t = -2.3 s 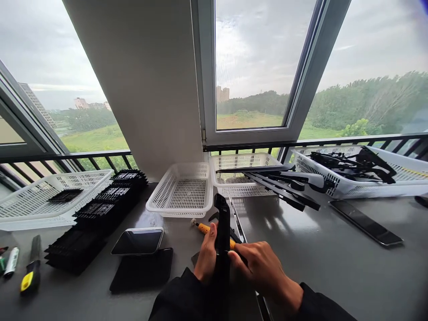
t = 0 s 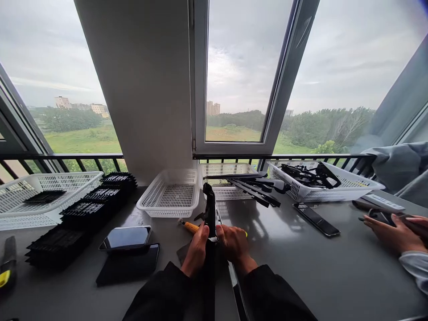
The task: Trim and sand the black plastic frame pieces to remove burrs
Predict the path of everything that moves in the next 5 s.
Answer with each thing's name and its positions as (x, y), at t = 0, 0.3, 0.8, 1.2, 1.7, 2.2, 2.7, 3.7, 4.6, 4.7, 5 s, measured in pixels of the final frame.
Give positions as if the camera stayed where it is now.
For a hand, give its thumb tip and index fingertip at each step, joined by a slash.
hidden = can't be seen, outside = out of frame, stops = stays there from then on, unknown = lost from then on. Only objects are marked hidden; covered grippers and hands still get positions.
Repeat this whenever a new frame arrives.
long black plastic frame piece: (211, 241) (212, 235) (210, 232) (210, 232) (209, 232) (209, 231) (210, 231) (209, 230) (204, 225) stops
yellow and black utility knife: (231, 235) (231, 231) (232, 222) (229, 224) (232, 226) (231, 226) (230, 224) (233, 224) (225, 239) stops
left hand: (209, 223)/(216, 221) (220, 241)/(220, 221) (216, 236)/(220, 226) (216, 239)/(220, 226) (212, 242)/(217, 226) (212, 244)/(217, 224) (212, 245)/(218, 229) (212, 230)/(218, 223) (206, 223)/(214, 222) (207, 223)/(214, 222) (210, 225)/(217, 227)
right hand: (218, 225)/(220, 238) (221, 218)/(222, 232) (222, 212)/(223, 226) (220, 213)/(221, 227) (218, 214)/(218, 228) (218, 214)/(218, 229) (221, 210)/(221, 228) (225, 209)/(224, 223) (213, 226)/(213, 242) (214, 228)/(214, 243) (216, 231)/(217, 246)

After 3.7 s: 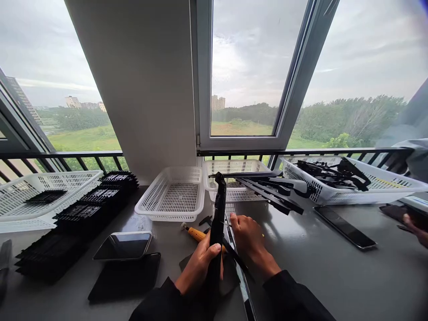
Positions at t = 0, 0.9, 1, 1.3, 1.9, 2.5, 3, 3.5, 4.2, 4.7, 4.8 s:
yellow and black utility knife: (243, 229) (235, 247) (236, 248) (236, 248) (236, 243) (234, 242) (235, 241) (235, 243) hidden hidden hidden
left hand: (220, 240)/(226, 229) (212, 232)/(221, 228) (214, 232)/(222, 229) (217, 235)/(225, 235) (216, 233)/(224, 228) (216, 232)/(225, 228) (213, 241)/(221, 229) (213, 241)/(221, 228) (219, 238)/(225, 234) stops
right hand: (233, 213)/(233, 227) (220, 232)/(221, 251) (221, 235)/(222, 252) (224, 238)/(226, 255) (226, 231)/(228, 247) (227, 236)/(230, 250) (228, 233)/(234, 245) stops

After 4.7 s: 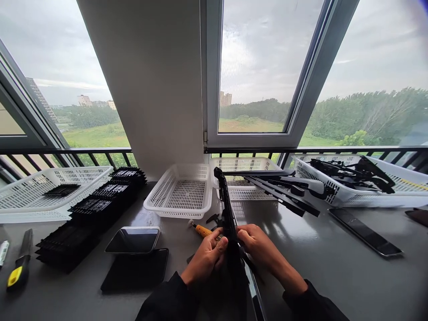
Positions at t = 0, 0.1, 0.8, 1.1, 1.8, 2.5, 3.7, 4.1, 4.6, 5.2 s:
long black plastic frame piece: (230, 235) (230, 234) (229, 232) (227, 233) (199, 219) (180, 228) (185, 219) (185, 219) (173, 227) (163, 234)
left hand: (228, 237)/(234, 233) (227, 237)/(234, 232) (225, 235)/(230, 232) (225, 236)/(228, 227) (222, 232)/(211, 224) (221, 236)/(215, 228) (212, 229)/(212, 224) (210, 227)/(211, 224) (236, 249)/(225, 222) (234, 248)/(230, 233)
right hand: (237, 232)/(243, 245) (236, 234)/(242, 246) (235, 239)/(241, 252) (237, 236)/(244, 249) (237, 220)/(241, 229) (228, 227)/(234, 226) (227, 231)/(230, 230) (227, 231)/(231, 231) (225, 232)/(228, 239) (226, 230)/(231, 236)

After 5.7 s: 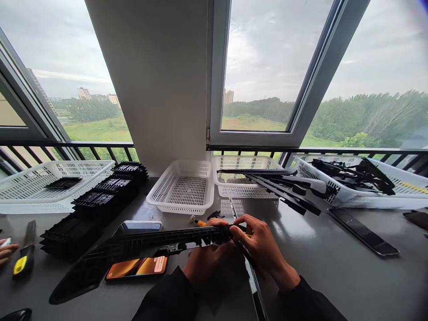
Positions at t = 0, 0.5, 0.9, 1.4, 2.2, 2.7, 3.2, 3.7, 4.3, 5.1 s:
long black plastic frame piece: (160, 243) (164, 243) (203, 265) (213, 270) (212, 276) (218, 279) (219, 279) (215, 275) (213, 269) (215, 269)
left hand: (232, 240)/(227, 226) (234, 244)/(228, 228) (239, 251)/(227, 220) (236, 248)/(224, 218) (240, 255)/(231, 220) (251, 268)/(242, 230) (251, 268)/(242, 229) (245, 263)/(235, 221) (240, 256)/(229, 217) (243, 259)/(231, 218)
right hand: (229, 226)/(233, 231) (230, 235)/(234, 232) (232, 220)/(236, 223) (227, 227)/(228, 218) (230, 223)/(232, 220) (237, 219)/(240, 221) (236, 219)/(240, 223) (235, 220)/(237, 217) (232, 226)/(233, 213) (241, 215)/(239, 217)

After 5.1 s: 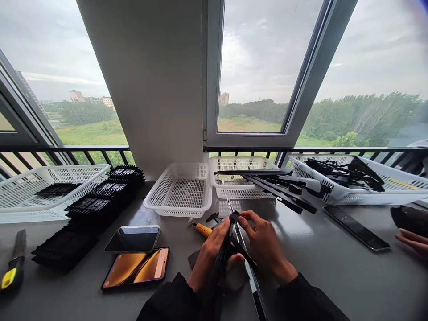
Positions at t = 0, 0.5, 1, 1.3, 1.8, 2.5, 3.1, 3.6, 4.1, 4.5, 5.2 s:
left hand: (243, 261)/(229, 220) (242, 257)/(229, 219) (244, 259)/(232, 221) (244, 259)/(232, 221) (245, 261)/(233, 223) (241, 257)/(236, 229) (237, 255)/(237, 229) (237, 254)/(236, 231) (239, 253)/(233, 228) (236, 250)/(232, 226) (233, 247)/(224, 216)
right hand: (240, 216)/(238, 219) (237, 219)/(242, 228) (238, 219)/(242, 229) (236, 221)/(241, 232) (238, 220)/(240, 229) (240, 221)/(239, 227) (240, 221)/(239, 227) (242, 219)/(241, 224) (242, 220)/(240, 223) (240, 221)/(239, 226) (239, 221)/(237, 225)

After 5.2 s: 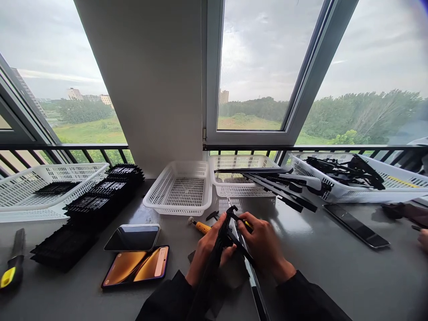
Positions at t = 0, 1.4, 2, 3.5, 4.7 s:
long black plastic frame piece: (211, 266) (199, 257) (186, 253) (202, 259) (201, 258)
yellow and black utility knife: (247, 225) (242, 230) (245, 229) (242, 233) (238, 234)
left hand: (232, 246)/(224, 215) (222, 232)/(223, 219) (219, 227)/(222, 231) (220, 230)/(220, 219) (218, 230)/(217, 216)
right hand: (239, 220)/(237, 224) (234, 226)/(233, 232) (236, 225)/(234, 230) (231, 228)/(231, 233) (228, 229)/(227, 233)

